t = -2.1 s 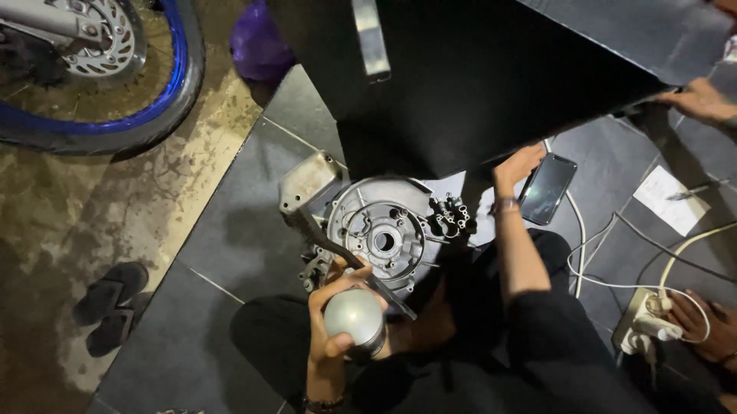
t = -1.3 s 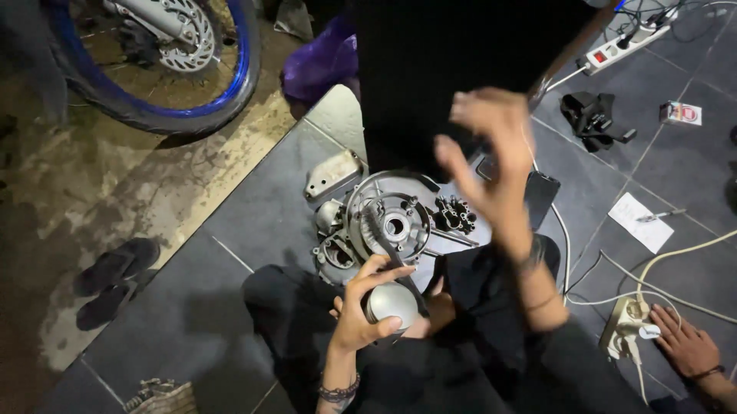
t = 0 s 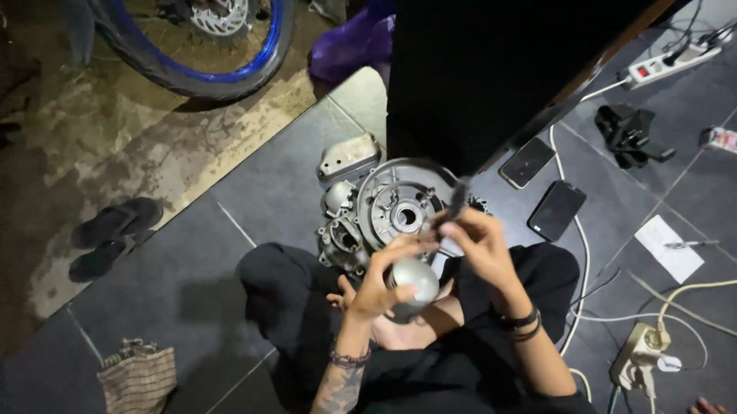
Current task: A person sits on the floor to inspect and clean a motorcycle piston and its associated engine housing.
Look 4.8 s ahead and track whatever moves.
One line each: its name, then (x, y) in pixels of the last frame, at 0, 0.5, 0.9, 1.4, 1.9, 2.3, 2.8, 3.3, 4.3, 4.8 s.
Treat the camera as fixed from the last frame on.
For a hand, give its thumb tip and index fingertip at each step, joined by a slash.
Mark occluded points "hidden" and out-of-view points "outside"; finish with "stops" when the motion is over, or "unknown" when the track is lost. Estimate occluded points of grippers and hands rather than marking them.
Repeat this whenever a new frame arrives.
silver metal piston: (412, 284) (382, 251) (389, 256) (367, 238) (381, 256) (390, 263) (387, 271) (371, 266) (392, 262) (381, 272)
dark-handled wire brush: (453, 213) (428, 265) (425, 251) (411, 276) (415, 255) (425, 275) (435, 258) (422, 288) (423, 281) (426, 288)
left hand: (418, 291)/(428, 246) (372, 236)/(375, 214) (382, 246)/(379, 220) (344, 238)/(361, 212) (364, 241)/(375, 215) (370, 256)/(392, 223) (358, 269)/(389, 226) (341, 259)/(379, 218) (390, 264)/(386, 216) (368, 275)/(383, 234)
right hand: (439, 230)/(434, 229) (423, 262)/(415, 255) (421, 257)/(416, 251) (411, 277)/(406, 264) (413, 262)/(407, 255) (424, 273)/(426, 262) (431, 265)/(439, 255) (421, 293)/(434, 285) (419, 285)/(429, 275) (429, 283)/(445, 285)

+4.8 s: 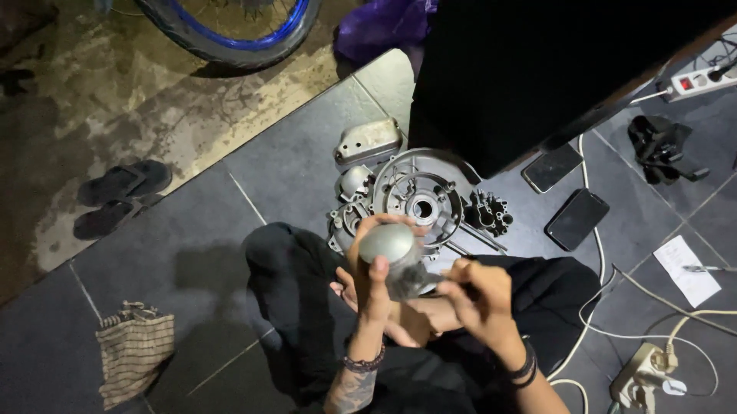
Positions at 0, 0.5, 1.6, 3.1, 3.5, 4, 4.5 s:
silver metal piston: (395, 260) (393, 253) (385, 253) (405, 250) (414, 252) (399, 245) (400, 249)
dark-handled wire brush: (438, 282) (442, 264) (439, 274) (453, 258) (461, 259) (444, 280) (445, 277)
left hand: (382, 261)/(400, 221) (388, 256)/(385, 216) (355, 238)/(386, 207) (395, 240)/(395, 209) (413, 241)/(393, 206) (415, 253)/(385, 211) (411, 246)/(396, 213)
right hand: (441, 277)/(457, 281) (442, 274)/(457, 274) (438, 280)/(452, 280) (447, 265)/(455, 273) (455, 262)/(463, 267) (442, 280)/(444, 279) (444, 280)/(445, 279)

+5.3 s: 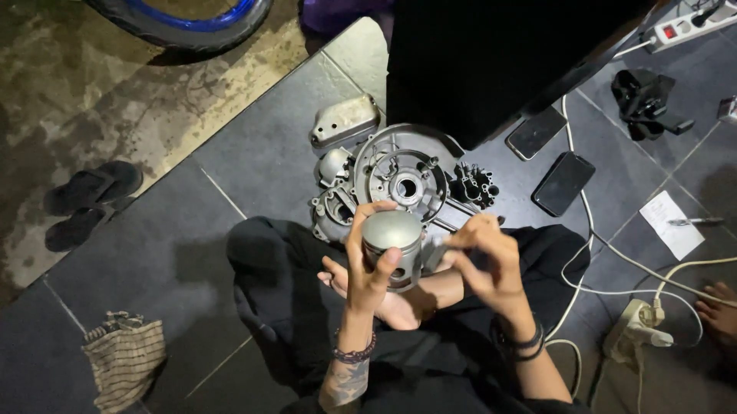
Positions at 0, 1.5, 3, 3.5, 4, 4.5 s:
silver metal piston: (393, 247) (401, 273) (366, 227) (403, 219) (409, 230) (397, 238)
dark-handled wire brush: (444, 248) (449, 257) (427, 267) (420, 272) (453, 252) (441, 263)
left hand: (405, 253)/(395, 208) (376, 258)/(421, 230) (323, 221)/(356, 186) (379, 247)/(387, 214) (399, 254)/(389, 207) (388, 243)/(384, 199)
right hand: (442, 250)/(446, 241) (441, 262)/(448, 253) (428, 272)/(432, 266) (426, 273)/(435, 272) (454, 257)/(456, 252) (439, 267)/(441, 264)

